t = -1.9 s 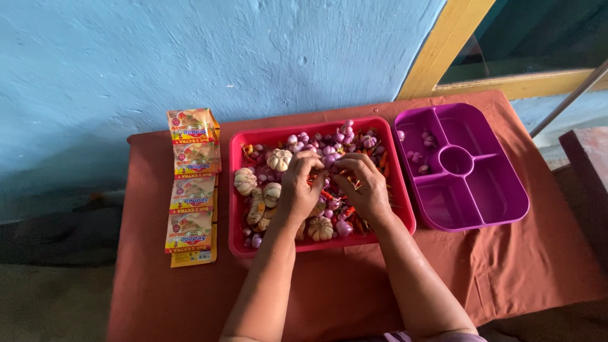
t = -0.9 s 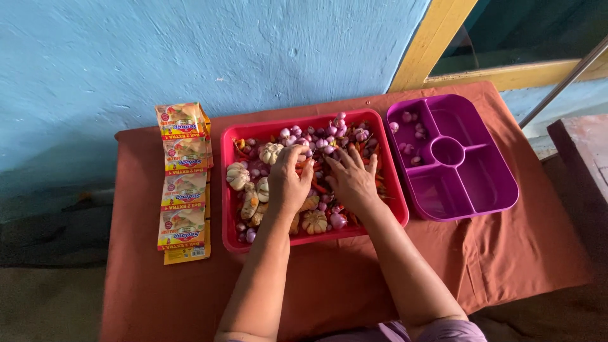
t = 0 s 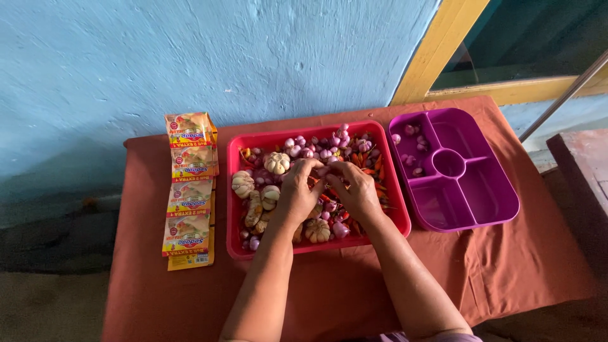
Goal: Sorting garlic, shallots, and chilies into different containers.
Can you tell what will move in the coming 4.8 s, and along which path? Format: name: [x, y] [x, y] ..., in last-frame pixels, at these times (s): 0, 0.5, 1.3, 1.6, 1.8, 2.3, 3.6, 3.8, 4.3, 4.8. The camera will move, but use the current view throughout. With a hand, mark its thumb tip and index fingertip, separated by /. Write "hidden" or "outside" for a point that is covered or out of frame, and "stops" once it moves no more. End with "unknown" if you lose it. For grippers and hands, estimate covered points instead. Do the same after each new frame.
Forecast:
purple shallot: [323, 171] [326, 177] [320, 167] [326, 169] [335, 167] [410, 150] [408, 143] stops
left hand: [325, 180]/[320, 165] [329, 185]/[324, 168] [315, 164]/[317, 158] [322, 171]/[318, 169] [320, 170]/[319, 168] [315, 174]/[310, 167] [320, 178]/[318, 156] [330, 182]/[325, 156] [325, 172]/[321, 154] [322, 168]/[317, 161]
right hand: [331, 177]/[331, 164] [337, 177]/[336, 169] [330, 178]/[333, 162] [326, 180]/[329, 158] [334, 171]/[333, 158] [392, 154]/[428, 134] [337, 170]/[339, 158] [339, 170]/[341, 156] [335, 171]/[336, 157] [333, 177]/[335, 160]

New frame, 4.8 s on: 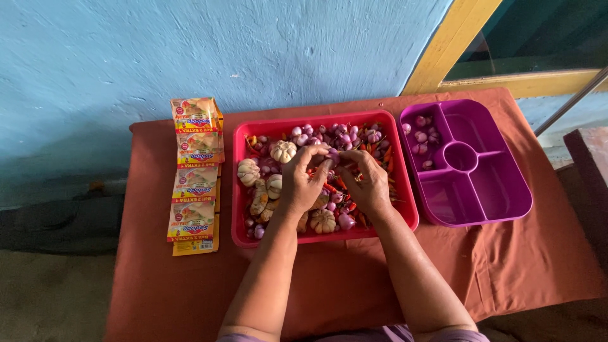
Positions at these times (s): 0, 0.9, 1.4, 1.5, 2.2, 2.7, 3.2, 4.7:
large purple shallot: [332, 156] [331, 157] [333, 155] [336, 154] [371, 132] [416, 132] stops
large branched ginger root: [320, 200] [320, 200] [320, 200] [320, 200] [320, 200] [320, 200] hidden [345, 146]
left hand: [330, 160]/[326, 153] [326, 163]/[324, 155] [320, 160]/[320, 156] [322, 159]/[325, 154] [325, 158]/[320, 156] [316, 156]/[316, 153] [313, 152]/[310, 144] [329, 167]/[334, 147]
right hand: [341, 170]/[344, 153] [338, 172]/[335, 148] [339, 165]/[340, 144] [343, 165]/[343, 143] [373, 150]/[378, 138] [387, 145]/[389, 131] [321, 194]/[320, 184] [358, 155]/[371, 130]

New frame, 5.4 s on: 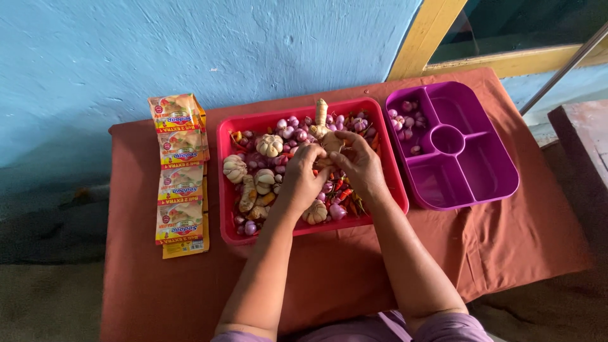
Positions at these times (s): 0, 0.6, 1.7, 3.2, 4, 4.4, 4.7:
large branched ginger root: [325, 133] [379, 123] [470, 158] [484, 172] stops
knobbly turmeric root: hidden [272, 206] [272, 206] [324, 150] [330, 153] [327, 154] [330, 159]
left hand: [330, 167]/[322, 154] [376, 185]/[368, 150] [456, 209]/[440, 170] [310, 143]/[301, 129] [329, 159]/[324, 146] [320, 154]/[320, 141] [321, 154]/[325, 144]
right hand: [333, 154]/[338, 132] [384, 136]/[394, 127] [472, 163]/[477, 155] [323, 160]/[326, 132] [351, 149]/[346, 138] [346, 154]/[339, 149] [336, 165]/[338, 160]

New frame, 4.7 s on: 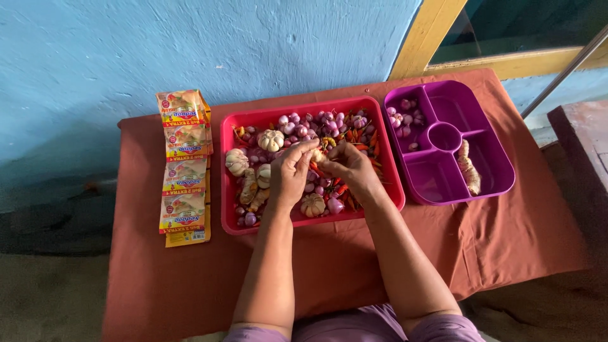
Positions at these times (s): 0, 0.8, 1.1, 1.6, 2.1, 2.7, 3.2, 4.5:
knobbly turmeric root: [320, 156] [487, 131] [475, 146] stops
thick turmeric root: [248, 188] [248, 188] [248, 188] [249, 180] [251, 176] [304, 143] [309, 146] [350, 130]
left hand: [311, 151]/[315, 141] [318, 162]/[315, 144] [308, 156]/[303, 141] [259, 180]/[246, 164] [257, 187]/[248, 163] [305, 154]/[302, 126] [304, 151]/[306, 139] [327, 177]/[315, 142]
right hand: [326, 162]/[329, 157] [480, 138]/[497, 122] [483, 146]/[502, 125] [396, 128]/[397, 111] [305, 182]/[303, 163] [319, 160]/[320, 141] [329, 151]/[329, 139] [344, 141]/[351, 133]

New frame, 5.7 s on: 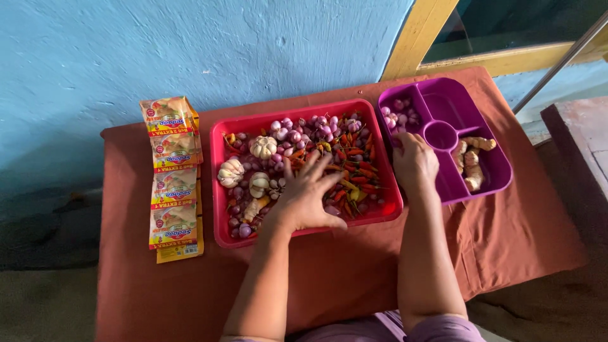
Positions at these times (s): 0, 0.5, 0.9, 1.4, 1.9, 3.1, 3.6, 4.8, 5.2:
yellowish turmeric root: [256, 206] [256, 206] [256, 206] hidden hidden [317, 142] [312, 148] [315, 151] [318, 150]
left hand: [343, 229]/[340, 174] [342, 232]/[348, 182] [257, 148]/[252, 141] [269, 150]/[261, 143] [272, 153]/[263, 145] [311, 146]/[304, 133] [315, 151]/[312, 138] stops
right hand: [397, 149]/[398, 138] [366, 146]/[369, 130] [283, 206]/[277, 200] [267, 208]/[258, 197] [279, 197]/[270, 186] [325, 149]/[325, 129] [326, 149]/[320, 137] [323, 151]/[323, 141] [331, 144]/[326, 140]

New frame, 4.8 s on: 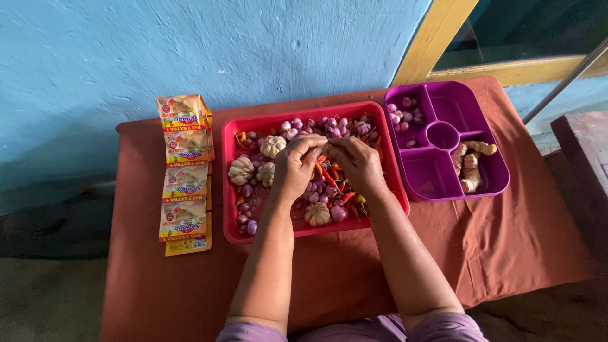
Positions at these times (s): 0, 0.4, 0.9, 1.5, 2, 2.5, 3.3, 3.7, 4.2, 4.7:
yellowish turmeric root: [325, 148] [327, 147] [322, 147] [397, 150] [459, 151] stops
left hand: [321, 149]/[324, 141] [325, 152]/[324, 140] [319, 153]/[321, 142] [320, 158]/[314, 141] [303, 150]/[306, 142] [313, 157]/[313, 146] [326, 152]/[327, 140] [326, 147]/[324, 145] [327, 148]/[322, 145] [321, 148]/[319, 142]
right hand: [331, 150]/[331, 140] [339, 144]/[334, 140] [331, 148]/[331, 139] [461, 142]/[463, 134] [327, 177]/[324, 160] [336, 156]/[336, 147] [334, 154]/[332, 141] [331, 155]/[330, 141] [332, 157]/[334, 147] [336, 153]/[333, 142]

